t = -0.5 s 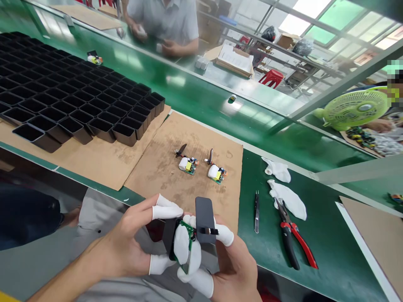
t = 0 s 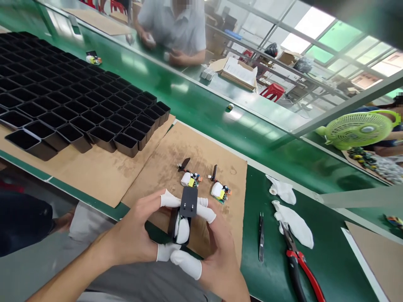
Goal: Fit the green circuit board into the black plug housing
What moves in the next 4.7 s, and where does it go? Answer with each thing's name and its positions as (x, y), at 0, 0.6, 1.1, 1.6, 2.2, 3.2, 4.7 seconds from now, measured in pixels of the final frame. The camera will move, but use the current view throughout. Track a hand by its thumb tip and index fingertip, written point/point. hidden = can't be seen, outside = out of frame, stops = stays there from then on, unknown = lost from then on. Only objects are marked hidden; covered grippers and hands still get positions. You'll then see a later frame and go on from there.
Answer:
black plug housing: (174, 225) (168, 210) (229, 228) (196, 228) (192, 232) (196, 233) (226, 236)
green circuit board with black plug cap: (184, 226) (180, 203) (224, 196) (204, 222) (203, 234) (202, 228) hidden
left hand: (175, 241)/(184, 211) (169, 219)/(177, 199) (164, 220)/(166, 200) (181, 239)/(197, 214) (192, 248)/(201, 222) (176, 238)/(191, 226) (189, 238)/(187, 214)
right hand: (169, 248)/(183, 206) (176, 227)/(180, 213) (240, 239)/(230, 222) (204, 248)/(207, 232) (213, 239)/(213, 200) (208, 253)/(199, 237) (225, 253)/(227, 237)

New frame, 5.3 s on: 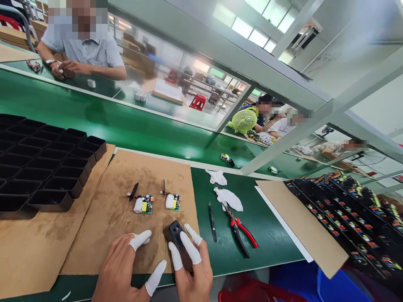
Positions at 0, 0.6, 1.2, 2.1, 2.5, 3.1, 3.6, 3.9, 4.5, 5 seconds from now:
black plug housing: (174, 237) (178, 240) (176, 234) (179, 237) (177, 230) (174, 232) (173, 231) (200, 232) (180, 233) (203, 234)
right hand: (180, 247)/(177, 234) (185, 252)/(182, 242) (181, 249)/(176, 237) (182, 250)/(176, 235) (180, 245)/(177, 232) (179, 247)/(174, 235) (175, 243)/(169, 230) (206, 237)/(199, 224) (182, 243)/(177, 228) (212, 238)/(204, 224)

